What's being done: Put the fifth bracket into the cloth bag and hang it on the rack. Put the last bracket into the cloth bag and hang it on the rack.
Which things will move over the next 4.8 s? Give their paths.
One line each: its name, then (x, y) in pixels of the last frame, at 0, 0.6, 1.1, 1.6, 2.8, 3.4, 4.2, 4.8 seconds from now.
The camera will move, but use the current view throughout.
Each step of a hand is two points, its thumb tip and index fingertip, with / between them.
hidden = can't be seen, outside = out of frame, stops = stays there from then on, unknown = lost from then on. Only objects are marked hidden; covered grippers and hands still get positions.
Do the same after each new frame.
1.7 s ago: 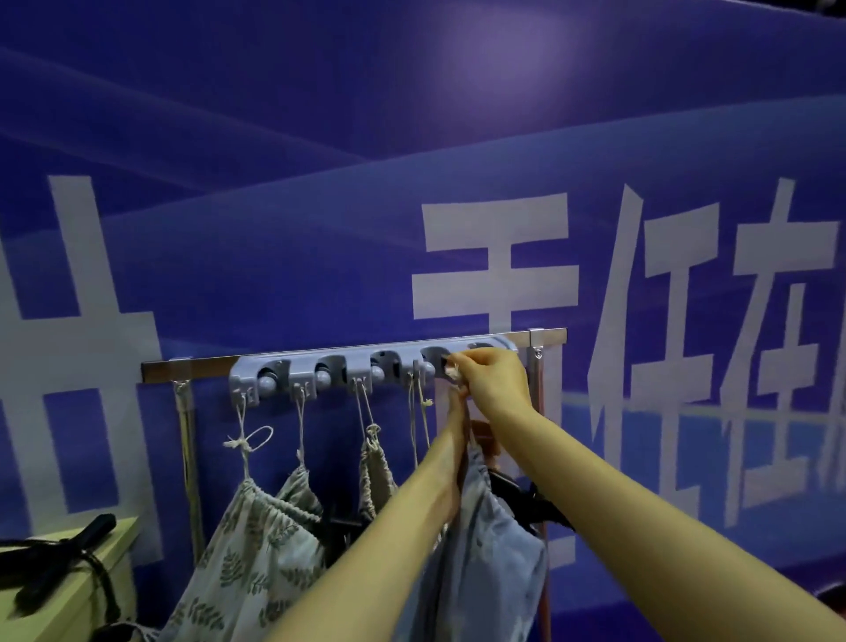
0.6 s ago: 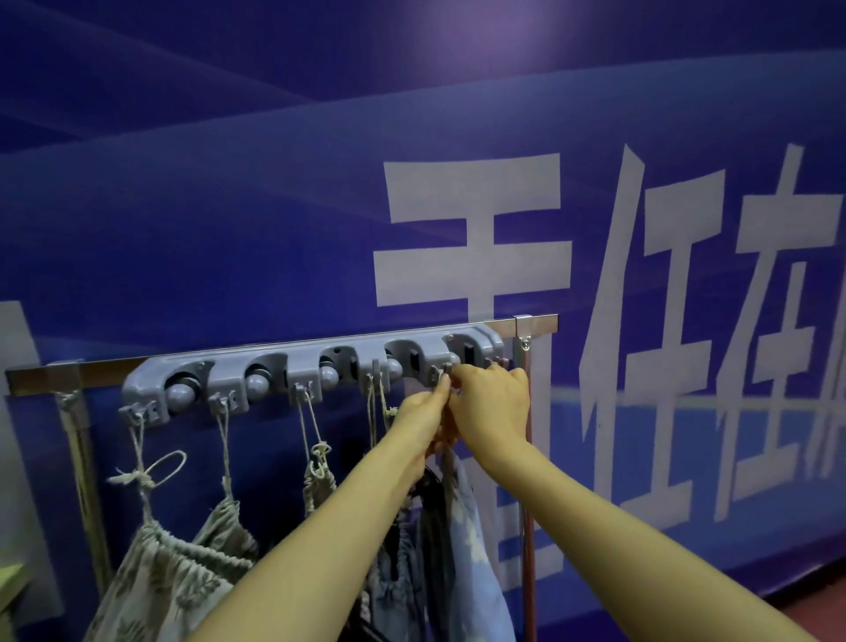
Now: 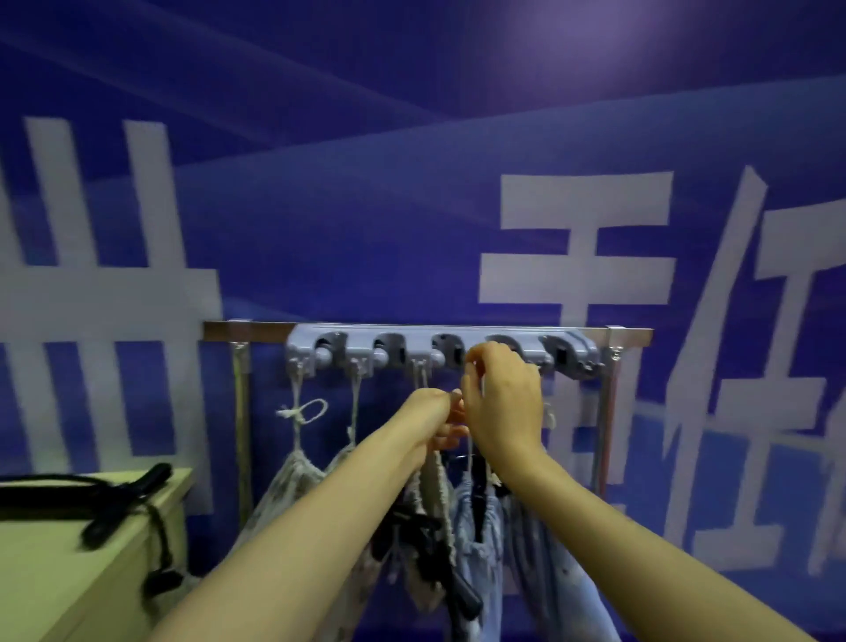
black hand pump with hose: (59, 500) (59, 500) (59, 500) (59, 500) (28, 503) (36, 516) outside outside
left hand: (459, 398)/(470, 407) outside outside outside outside outside outside outside
right hand: (474, 365)/(470, 369) outside outside outside outside outside/(26, 490) outside outside

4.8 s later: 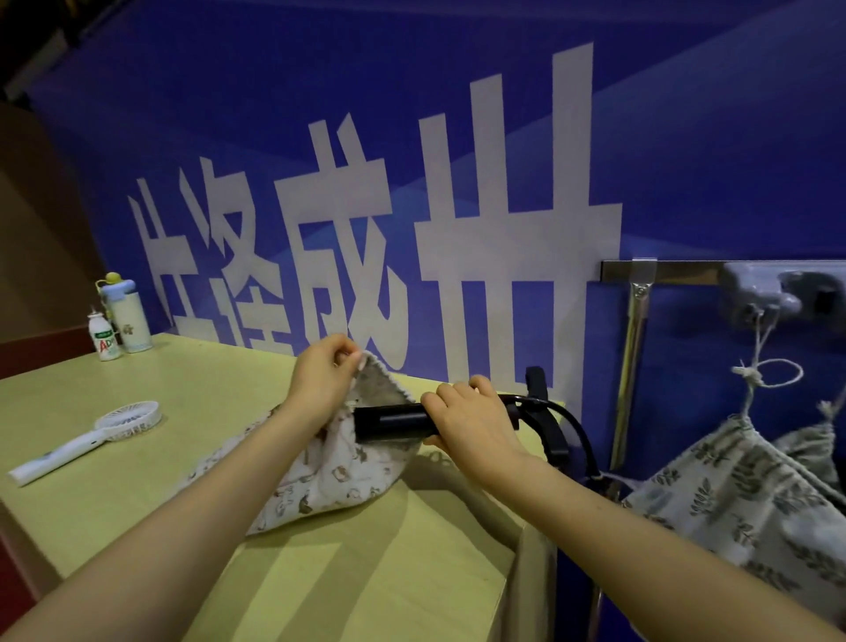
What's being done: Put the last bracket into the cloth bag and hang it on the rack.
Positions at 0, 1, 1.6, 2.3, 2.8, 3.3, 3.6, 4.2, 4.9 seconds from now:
white animal-print drawstring bag: (324, 466) (276, 478) (283, 477) (271, 474) (274, 475) (438, 450) (695, 562) hidden outside
black hand pump with hose: (416, 421) (407, 480) (433, 443) (408, 418) (411, 422) (552, 394) outside hidden outside
left hand: (358, 349)/(359, 358) (361, 368)/(370, 378) (444, 395)/(444, 411) (427, 394)/(418, 410) (433, 406)/(431, 405) (586, 379)/(583, 376) outside unknown
right hand: (432, 430)/(431, 409) (438, 425)/(467, 427) (451, 410)/(444, 423) (452, 455)/(438, 451) (438, 440)/(441, 449) (588, 296)/(585, 309) outside unknown

